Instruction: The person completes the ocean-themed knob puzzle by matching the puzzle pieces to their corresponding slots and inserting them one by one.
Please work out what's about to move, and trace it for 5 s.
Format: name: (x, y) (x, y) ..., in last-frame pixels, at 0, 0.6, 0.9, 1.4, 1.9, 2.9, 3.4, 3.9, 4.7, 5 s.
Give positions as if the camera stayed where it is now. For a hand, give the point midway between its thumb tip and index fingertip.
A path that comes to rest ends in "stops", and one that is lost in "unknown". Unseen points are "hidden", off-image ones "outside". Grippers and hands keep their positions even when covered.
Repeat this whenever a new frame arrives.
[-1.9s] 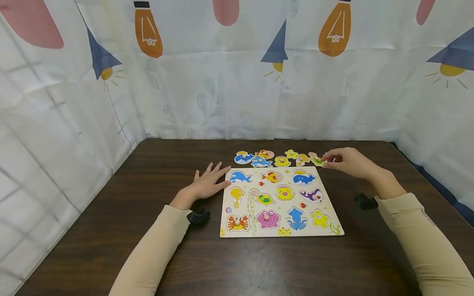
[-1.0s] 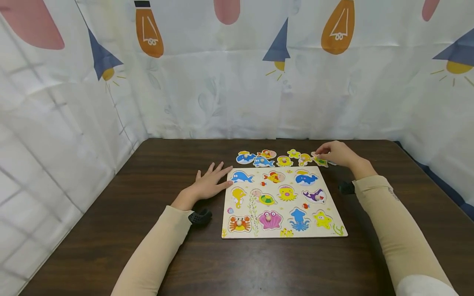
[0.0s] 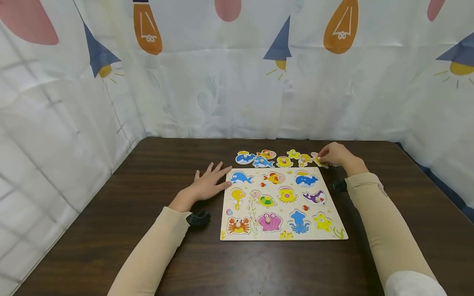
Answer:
green and yellow turtle puzzle piece: (320, 161) (319, 160) (320, 160) (325, 158) (320, 160) (294, 176) (281, 183) (274, 190) (265, 197) (264, 199)
right hand: (314, 160) (314, 159) (316, 159) (319, 156) (313, 159) (288, 177) (277, 185) (267, 191) (258, 199) (256, 201)

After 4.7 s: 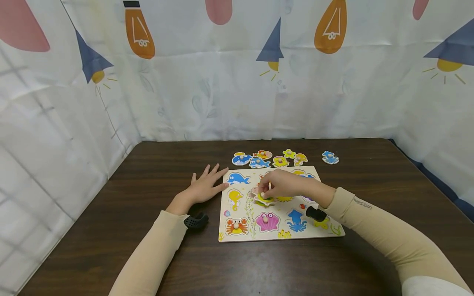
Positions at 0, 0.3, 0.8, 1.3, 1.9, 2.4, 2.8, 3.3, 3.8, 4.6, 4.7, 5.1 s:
right hand: (255, 199) (254, 202) (253, 203) (252, 203) (253, 201) (262, 189) (278, 169) (299, 150) (312, 143) (325, 156) stops

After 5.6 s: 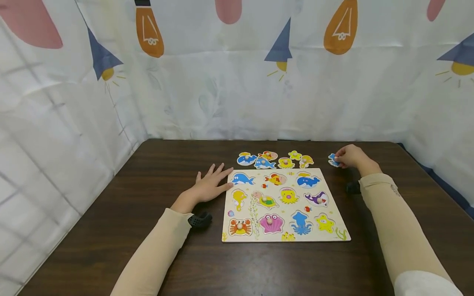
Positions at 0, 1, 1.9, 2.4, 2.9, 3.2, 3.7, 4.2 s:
blue squid puzzle piece: (335, 160) (329, 160) (312, 183) (307, 199) (302, 215) (301, 220) stops
right hand: (333, 160) (324, 159) (306, 186) (300, 201) (296, 217) (294, 223) stops

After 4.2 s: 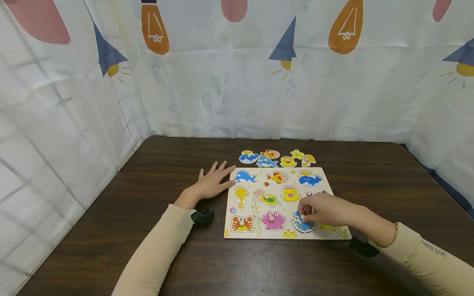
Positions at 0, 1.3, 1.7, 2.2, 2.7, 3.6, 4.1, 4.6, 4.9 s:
right hand: (295, 224) (296, 224) (295, 225) (295, 225) (303, 196) (303, 157) stops

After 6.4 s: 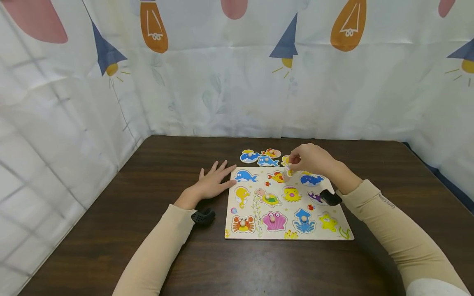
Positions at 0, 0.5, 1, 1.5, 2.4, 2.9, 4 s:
yellow seahorse puzzle piece: (289, 165) (274, 175) (257, 182) (244, 192) (241, 197) stops
right hand: (285, 169) (269, 179) (251, 186) (237, 194) (233, 197) (232, 200) (238, 190)

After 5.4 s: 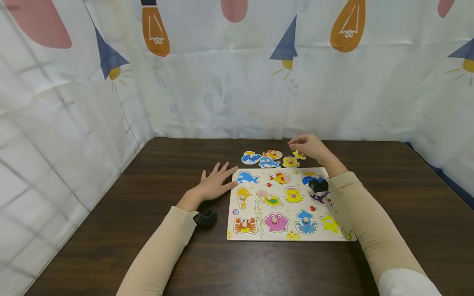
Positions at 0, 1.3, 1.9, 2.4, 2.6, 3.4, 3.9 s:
yellow starfish puzzle piece: (299, 155) (299, 153) (298, 154) (299, 154) (301, 155) (299, 157) (299, 170)
right hand: (284, 145) (293, 154) (294, 155) (295, 155) (296, 155) (294, 158) (294, 173)

